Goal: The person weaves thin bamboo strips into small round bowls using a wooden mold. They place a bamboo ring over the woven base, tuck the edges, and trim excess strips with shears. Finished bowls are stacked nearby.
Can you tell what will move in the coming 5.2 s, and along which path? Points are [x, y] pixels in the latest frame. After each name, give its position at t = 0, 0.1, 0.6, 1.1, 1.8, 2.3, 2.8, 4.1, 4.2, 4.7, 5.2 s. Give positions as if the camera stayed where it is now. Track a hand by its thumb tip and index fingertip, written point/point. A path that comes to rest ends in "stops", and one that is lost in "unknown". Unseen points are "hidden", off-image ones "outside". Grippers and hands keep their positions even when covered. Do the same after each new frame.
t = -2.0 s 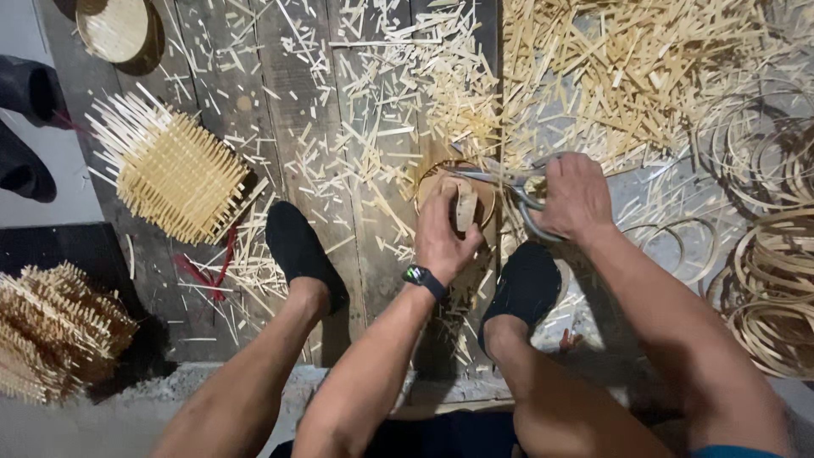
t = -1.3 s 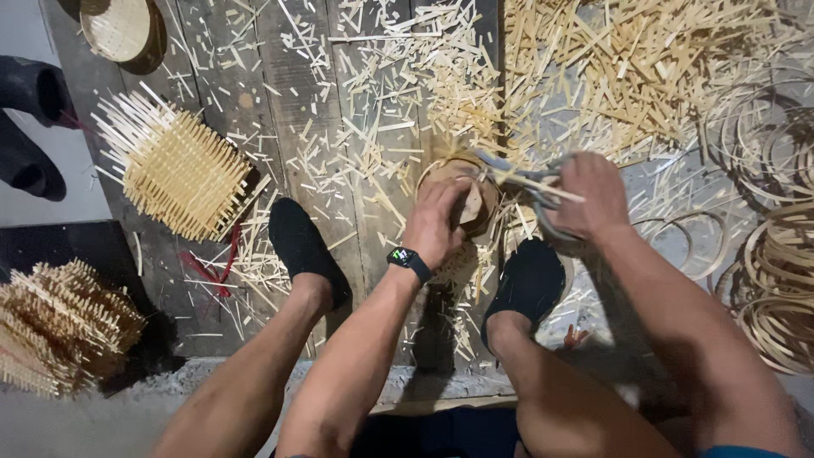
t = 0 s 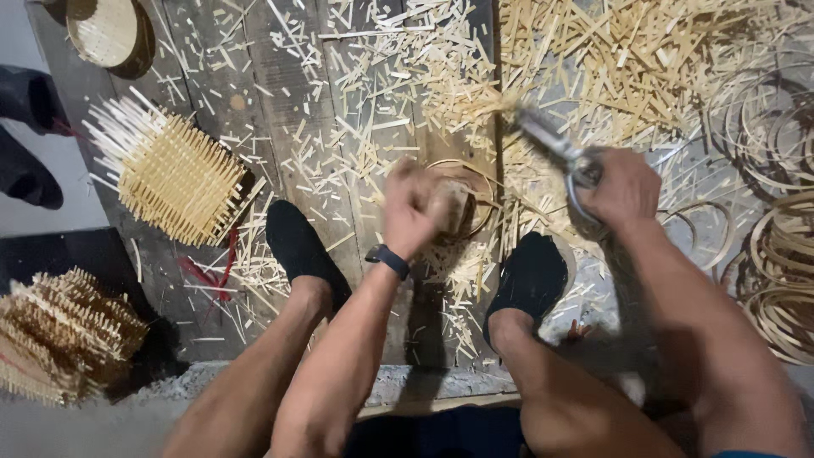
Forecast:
large metal shears: [568, 155] [588, 145] stops
round wooden mold with handle: [455, 202] [457, 216] [457, 216] [458, 208] [474, 225] [492, 233] [467, 233] [403, 203] stops
small woven bamboo bowl: [457, 200] [454, 199] [465, 220] [458, 206] [469, 208] [410, 180] [425, 187] hidden hidden hidden hidden
woven bamboo base: [183, 178] [183, 178] [183, 178] [183, 178] [183, 178] [183, 178] [183, 178] [183, 178] [183, 178] [162, 170] [152, 176]
left hand: [442, 197]/[438, 176] [430, 175]/[423, 162] [450, 187]/[447, 178] [436, 230]/[442, 225] [458, 197]/[460, 182] [382, 138]/[391, 159] [398, 157]/[406, 155] [213, 217]/[187, 210] [211, 215]/[181, 202] [169, 206]/[159, 200] [203, 214]/[196, 210]
right hand: [574, 184]/[595, 165] [582, 182]/[612, 151] [488, 202]/[490, 199] [489, 211]/[495, 215] [469, 224]/[473, 216] [527, 228]/[508, 209] [502, 230]/[483, 209] [486, 225]/[479, 228] stops

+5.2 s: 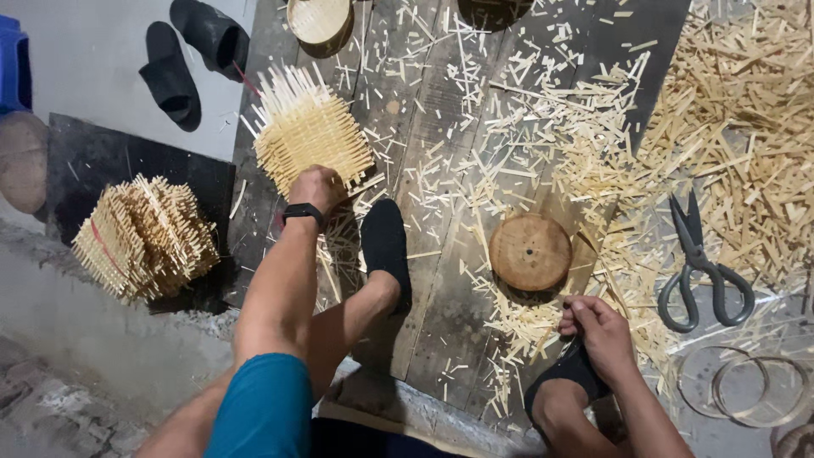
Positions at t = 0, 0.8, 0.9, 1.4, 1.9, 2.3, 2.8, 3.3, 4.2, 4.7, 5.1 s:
woven bamboo base: [317, 145] [320, 134] [310, 123] [544, 257] [540, 257] [526, 259] [566, 291] stops
thin bamboo ring: [759, 391] [759, 391] [759, 391] [759, 391] [759, 391] [759, 391] [636, 338] [622, 440] [574, 319] [557, 283] [560, 271]
left hand: [342, 190]/[338, 185] [321, 162]/[318, 163] [300, 139]/[296, 134] [529, 302]/[538, 287] [497, 253]/[489, 242] [485, 243]/[466, 222] [631, 310]/[643, 292] [630, 292]/[654, 345] [557, 255]/[547, 273] [527, 234]/[526, 240] [520, 255]/[521, 242]
right hand: [577, 306]/[566, 305] [575, 304]/[566, 301] [577, 302]/[568, 301] [575, 274]/[579, 265] [567, 275]/[583, 266] [717, 369]/[740, 369] [679, 389]/[690, 388] [633, 393]/[643, 394] [668, 306]/[642, 335] [612, 288]/[609, 287] [601, 282]/[611, 276]

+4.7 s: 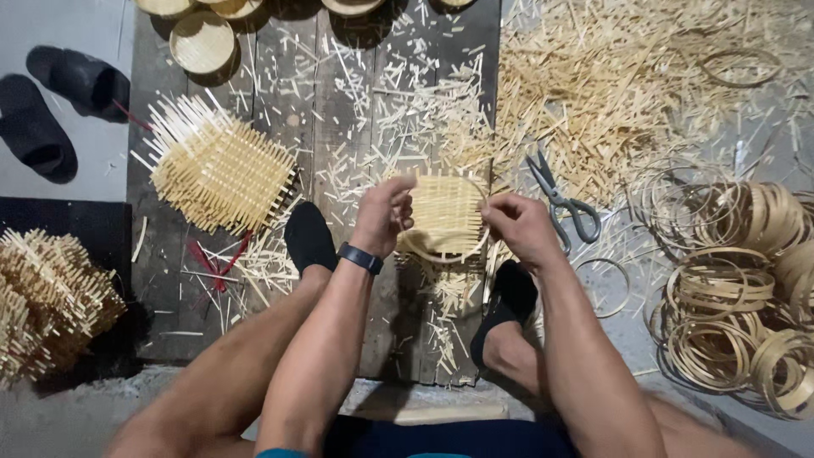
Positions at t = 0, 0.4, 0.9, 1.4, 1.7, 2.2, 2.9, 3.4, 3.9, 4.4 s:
woven bamboo base: [441, 215] [441, 215] [441, 215] [441, 215] [441, 215] [460, 194] [458, 187] [458, 185] [449, 191] [443, 195]
left hand: [409, 184]/[409, 190] [410, 212]/[408, 201] [409, 216]/[402, 210] [410, 212]/[403, 207] [413, 207]/[405, 206] [450, 181]/[449, 179] [444, 179]/[445, 176] [442, 182]/[438, 185] [434, 185]/[431, 184] [409, 194]/[403, 206]
right hand: [481, 206]/[479, 209] [476, 214]/[481, 207] [474, 212]/[479, 207] [475, 215]/[479, 213] [475, 213]/[479, 212] [448, 245]/[441, 259] [440, 248]/[435, 256] [463, 215]/[466, 219] [456, 185]/[459, 193] [429, 172]/[440, 178]

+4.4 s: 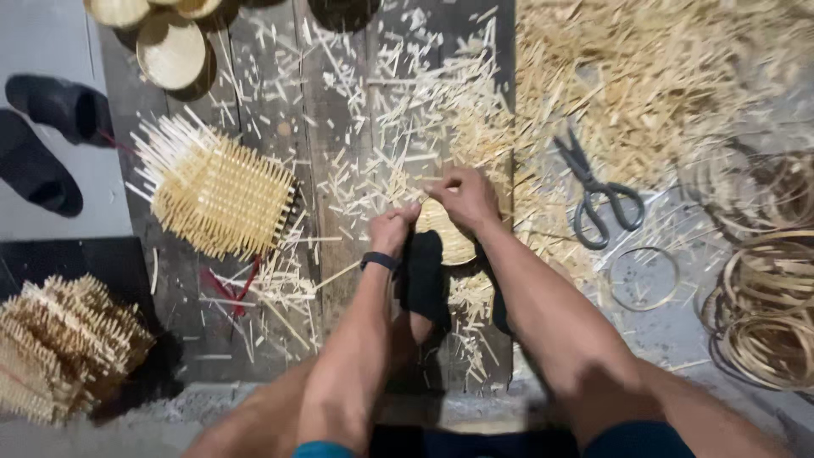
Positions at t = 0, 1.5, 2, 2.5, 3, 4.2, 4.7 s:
large metal shears: [591, 187] [576, 241] [537, 222] [527, 217] [525, 215] [520, 212] [533, 215]
woven bamboo base: [445, 229] [474, 216] [470, 224] stops
left hand: [416, 206]/[411, 219] [473, 248]/[462, 207] [490, 244]/[475, 209] [477, 254]/[487, 221] [472, 263]/[490, 239] [475, 243]/[465, 206] [475, 246]/[481, 212]
right hand: [432, 186]/[446, 189] [573, 257]/[581, 237] [548, 238]/[559, 216] [550, 235]/[565, 213] [551, 230]/[562, 219] [550, 233]/[559, 215] [551, 231]/[560, 222]

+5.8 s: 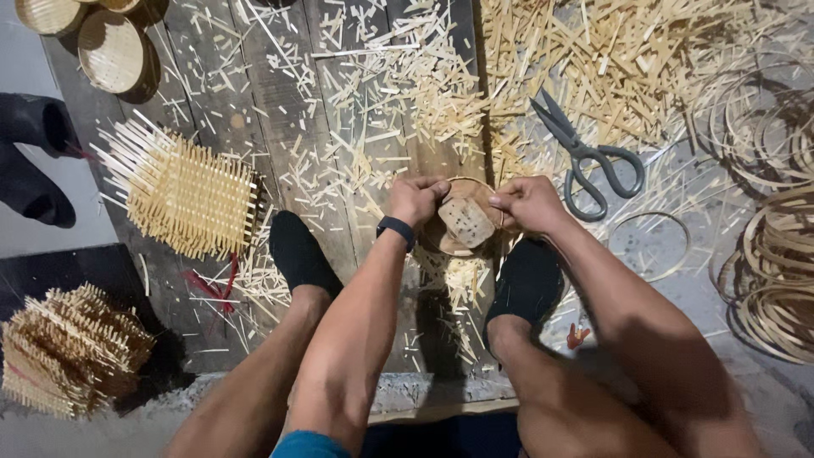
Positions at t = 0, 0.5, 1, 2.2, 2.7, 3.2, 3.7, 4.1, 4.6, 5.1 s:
round wooden mold with handle: [464, 219] [457, 200] [454, 216] [504, 244] [461, 231] [456, 250] stops
woven bamboo base: [463, 216] [457, 202] [451, 208] [386, 77] hidden hidden hidden hidden hidden hidden
small woven bamboo bowl: hidden hidden outside outside outside outside outside [532, 148] [524, 195] [499, 191]
left hand: [445, 186]/[440, 182] [428, 213]/[436, 215] [421, 216]/[423, 207] [344, 82]/[359, 91] [446, 208]/[450, 205] outside outside [484, 173]/[469, 137] [487, 243]/[469, 195] [433, 213]/[429, 181]
right hand: [488, 195]/[492, 199] [492, 217]/[490, 224] [498, 207]/[485, 213] [531, 241]/[522, 241] [501, 214]/[477, 206] [519, 287]/[513, 281] [557, 280]/[547, 273] [604, 178]/[581, 154] [596, 208]/[569, 182] [567, 216]/[554, 191]

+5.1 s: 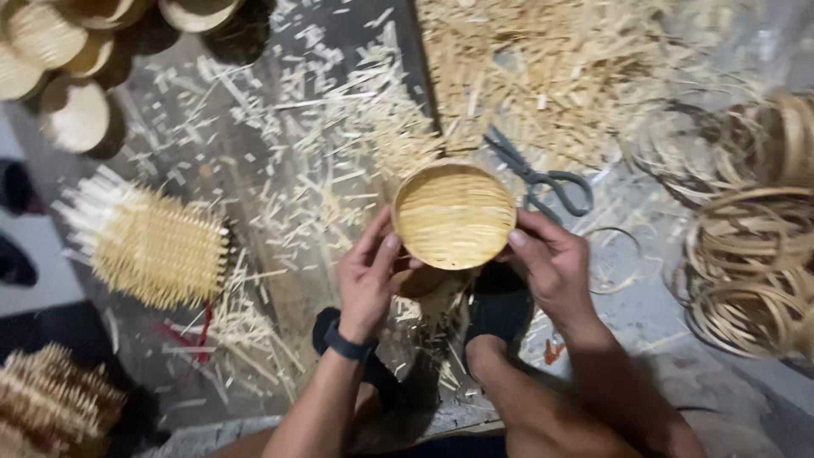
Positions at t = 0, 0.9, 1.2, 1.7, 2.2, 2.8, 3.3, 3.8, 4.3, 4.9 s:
round wooden mold with handle: [422, 280] [422, 280] [422, 280] [422, 280] [422, 280] [422, 280] [422, 280] [413, 250] [401, 224] hidden
small woven bamboo bowl: [454, 215] [449, 256] [431, 268] [426, 271] [421, 225] [303, 187] hidden hidden hidden hidden
woven bamboo base: [174, 251] [174, 251] [174, 251] [174, 251] [174, 251] [174, 251] [174, 251] [174, 251] [131, 251] [422, 233]
left hand: [396, 239]/[390, 209] [408, 253]/[397, 242] [401, 246]/[388, 239] [387, 243]/[388, 239] [374, 237]/[371, 224] [301, 213]/[305, 214] [200, 79]/[217, 87] [289, 232]/[265, 224] [177, 276]/[170, 270] [405, 298]/[414, 282]
right hand: [516, 235]/[504, 212] [509, 255]/[504, 231] [487, 282]/[492, 253] [480, 295]/[472, 282] [492, 256]/[496, 228] [488, 282]/[489, 271] [500, 278]/[502, 270] [441, 249]/[444, 237] [466, 257]/[460, 257] [452, 234]/[453, 220]

